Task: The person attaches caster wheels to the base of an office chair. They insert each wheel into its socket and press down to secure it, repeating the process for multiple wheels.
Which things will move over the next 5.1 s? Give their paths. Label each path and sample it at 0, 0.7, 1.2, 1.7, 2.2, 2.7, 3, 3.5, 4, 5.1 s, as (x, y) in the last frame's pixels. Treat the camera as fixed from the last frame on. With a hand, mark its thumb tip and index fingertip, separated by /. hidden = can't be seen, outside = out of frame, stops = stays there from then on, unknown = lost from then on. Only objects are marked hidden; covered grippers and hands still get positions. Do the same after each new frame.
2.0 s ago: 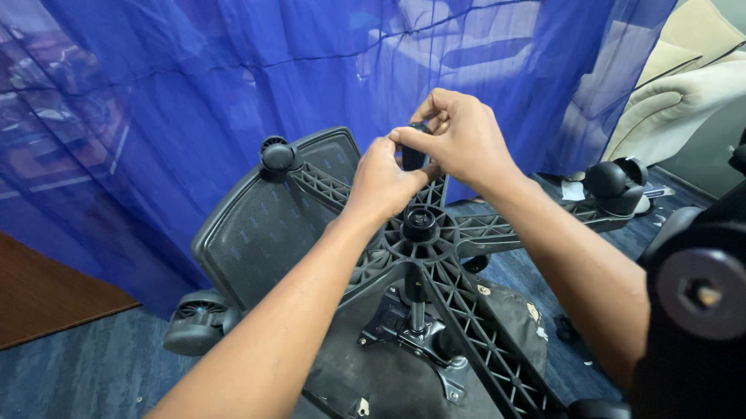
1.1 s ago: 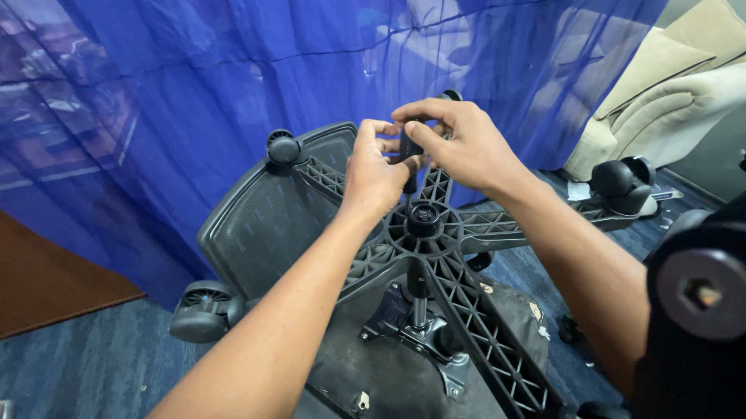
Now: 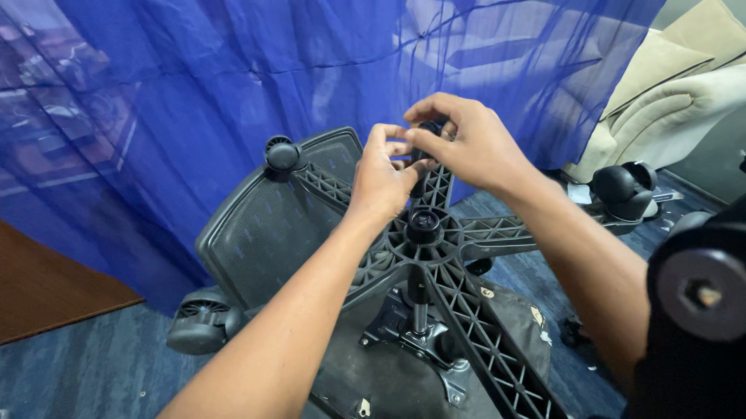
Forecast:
left hand: (431, 166)/(407, 140) (424, 157)/(413, 138) (430, 166)/(409, 143) (430, 171)/(412, 147) (427, 174)/(406, 149) (422, 173)/(403, 145) (426, 175)/(410, 150) (429, 176)/(405, 155) (422, 171)/(408, 151) (419, 172)/(405, 144)
right hand: (412, 139)/(415, 121) (420, 130)/(406, 120) (416, 139)/(423, 123) (412, 138)/(419, 131) (406, 137)/(418, 129) (410, 137)/(407, 128) (402, 145)/(412, 130) (408, 148)/(419, 137) (413, 141)/(410, 131) (419, 141)/(419, 118)

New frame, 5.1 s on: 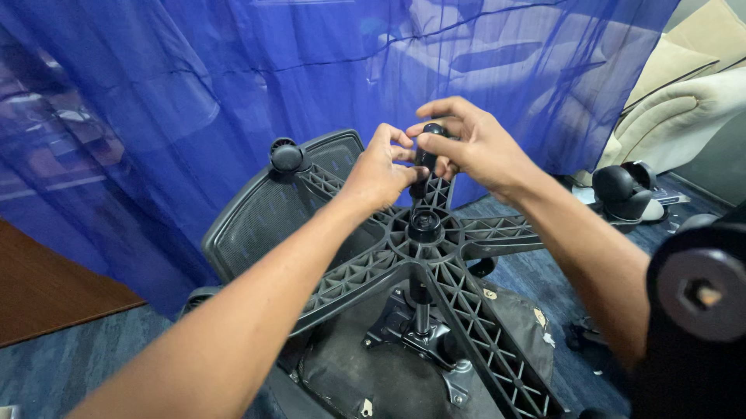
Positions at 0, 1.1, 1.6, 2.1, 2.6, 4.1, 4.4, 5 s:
black-handled screwdriver: (425, 161) (407, 168) (401, 169) (403, 173) (402, 172) (413, 171) (405, 167) (403, 172)
left hand: (423, 172)/(409, 144) (405, 152)/(421, 134) (398, 154)/(419, 137) (392, 163)/(419, 147) (398, 161)/(414, 139) (413, 152)/(416, 138) (385, 144)/(427, 146) (398, 160)/(407, 144)
right hand: (423, 140)/(423, 118) (401, 184)/(399, 174) (394, 189)/(396, 175) (393, 192)/(398, 179) (388, 186)/(398, 170) (393, 193)/(395, 197) (398, 178)/(394, 168) (389, 185)/(387, 165)

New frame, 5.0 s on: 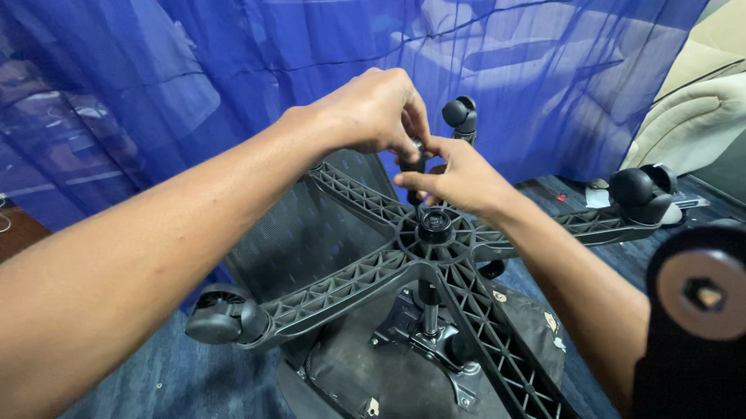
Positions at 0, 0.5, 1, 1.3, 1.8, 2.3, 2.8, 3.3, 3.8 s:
left hand: (408, 157)/(416, 141) (419, 160)/(431, 139) (407, 155)/(431, 134) (415, 146)/(409, 128) (414, 147)/(423, 129) (418, 152)/(434, 134) (404, 149)/(439, 140) (421, 135)/(411, 124) (424, 141)/(419, 125)
right hand: (398, 183)/(396, 162) (394, 180)/(405, 163) (404, 178)/(401, 170) (395, 179)/(404, 162) (397, 173)/(400, 162) (403, 176)/(403, 172) (404, 183)/(406, 184) (393, 176)/(397, 149) (403, 169)/(405, 162)

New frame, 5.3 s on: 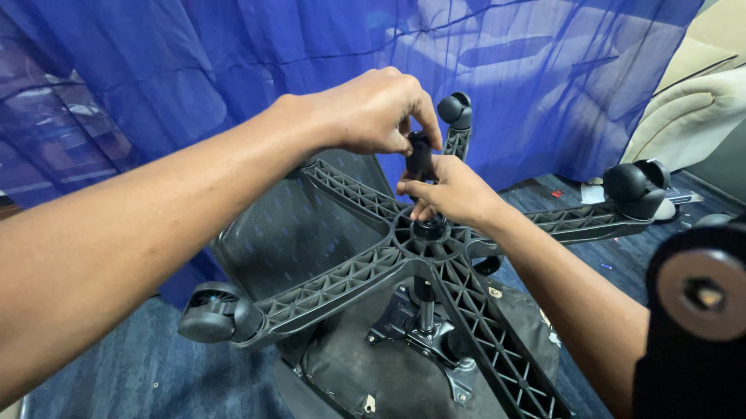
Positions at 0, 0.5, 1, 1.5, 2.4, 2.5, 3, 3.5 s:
black-handled screwdriver: (418, 165) (417, 168) (417, 171) (414, 169) (413, 163) (412, 162) (404, 161) (408, 167)
left hand: (404, 153)/(436, 141) (401, 146)/(436, 143) (404, 157)/(435, 148) (407, 156)/(425, 147) (416, 140)/(416, 130) (403, 137)/(416, 129) (403, 141)/(411, 121) (403, 144)/(419, 131)
right hand: (401, 187)/(403, 189) (396, 190)/(400, 193) (394, 192)/(396, 198) (392, 194)/(404, 203) (398, 171)/(399, 168) (397, 169)/(399, 162) (395, 172)/(396, 154) (391, 174)/(406, 154)

